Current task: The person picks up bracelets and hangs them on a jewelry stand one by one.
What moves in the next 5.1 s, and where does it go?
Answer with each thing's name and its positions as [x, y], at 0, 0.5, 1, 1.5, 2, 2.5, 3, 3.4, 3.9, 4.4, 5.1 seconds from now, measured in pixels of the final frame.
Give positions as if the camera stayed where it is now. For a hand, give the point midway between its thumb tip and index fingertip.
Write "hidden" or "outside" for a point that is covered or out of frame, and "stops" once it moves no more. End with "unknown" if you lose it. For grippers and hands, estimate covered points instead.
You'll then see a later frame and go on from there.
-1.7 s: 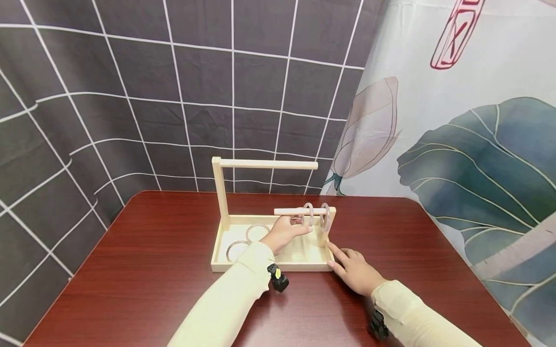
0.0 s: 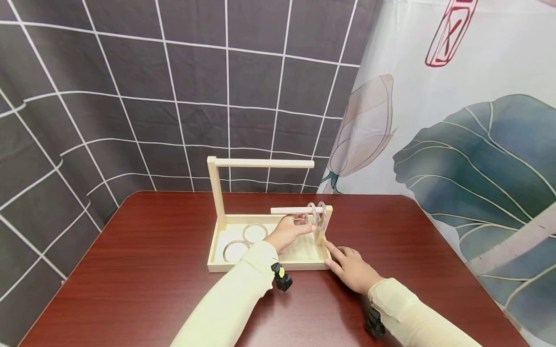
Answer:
left hand: [316, 221] [316, 222] [315, 222] [316, 222] [309, 223] [296, 218] [285, 216] [278, 219] [269, 225] [261, 235] [251, 245]

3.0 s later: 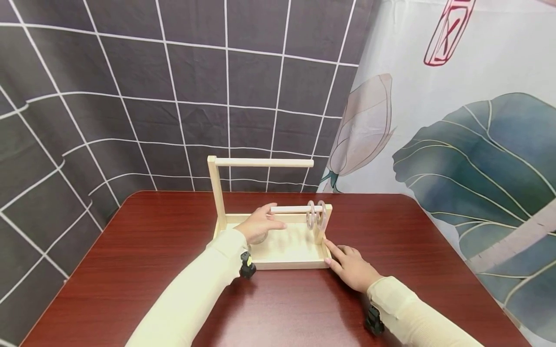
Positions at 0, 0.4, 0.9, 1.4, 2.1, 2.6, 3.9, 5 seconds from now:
left hand: [285, 215] [278, 218] [269, 224] [261, 234] [252, 244] [248, 249] [239, 251] [235, 252]

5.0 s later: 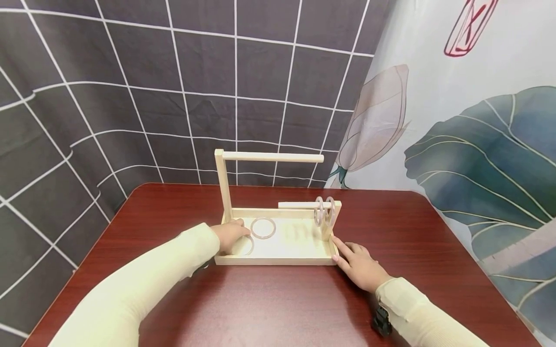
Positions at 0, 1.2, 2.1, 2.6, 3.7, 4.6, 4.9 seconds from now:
pale pink bangle bracelet: [242, 245] [243, 236] [247, 227] [254, 224] [265, 212] [276, 207] [280, 208]
left hand: [241, 247] [243, 237] [251, 229] [258, 227] [269, 215] [281, 210] [285, 210]

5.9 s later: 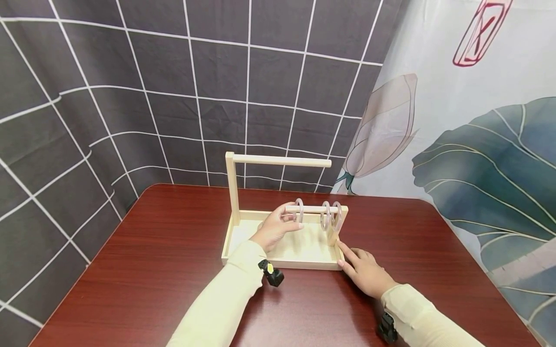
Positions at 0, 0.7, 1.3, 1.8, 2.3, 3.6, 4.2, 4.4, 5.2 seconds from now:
pale pink bangle bracelet: [300, 211] [307, 212] [311, 213] stops
left hand: [303, 215] [310, 216] [316, 218] [317, 220] [318, 220] [319, 223] [306, 215] [303, 214] [291, 216]

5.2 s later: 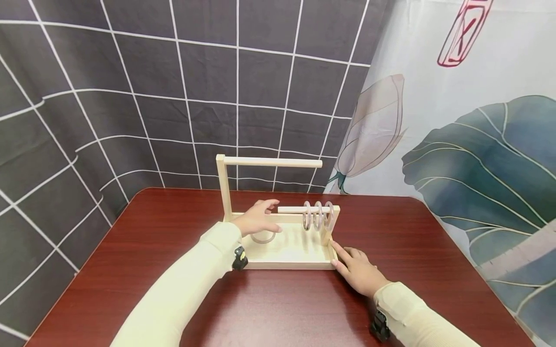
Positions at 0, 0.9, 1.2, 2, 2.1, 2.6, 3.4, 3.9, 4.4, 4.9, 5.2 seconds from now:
left hand: [284, 217] [275, 222] [274, 224] [271, 235] [271, 235] [269, 239] [267, 243] stops

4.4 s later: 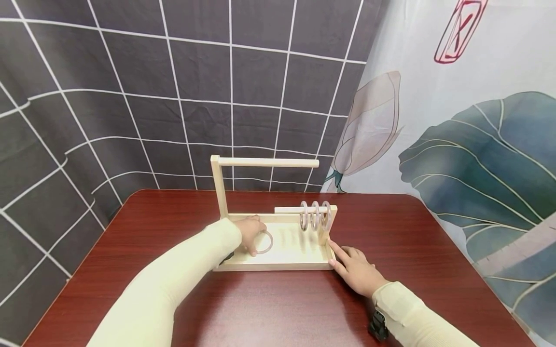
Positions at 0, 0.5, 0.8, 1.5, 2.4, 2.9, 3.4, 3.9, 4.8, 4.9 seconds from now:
pale pink bangle bracelet: [261, 242] [262, 244] [261, 241] [258, 235] [258, 225] [257, 221] [256, 218] [253, 213] [258, 211] [260, 211]
left hand: [263, 247] [262, 249] [262, 246] [259, 236] [258, 227] [258, 223] [258, 221] [256, 218] [263, 214] [265, 214]

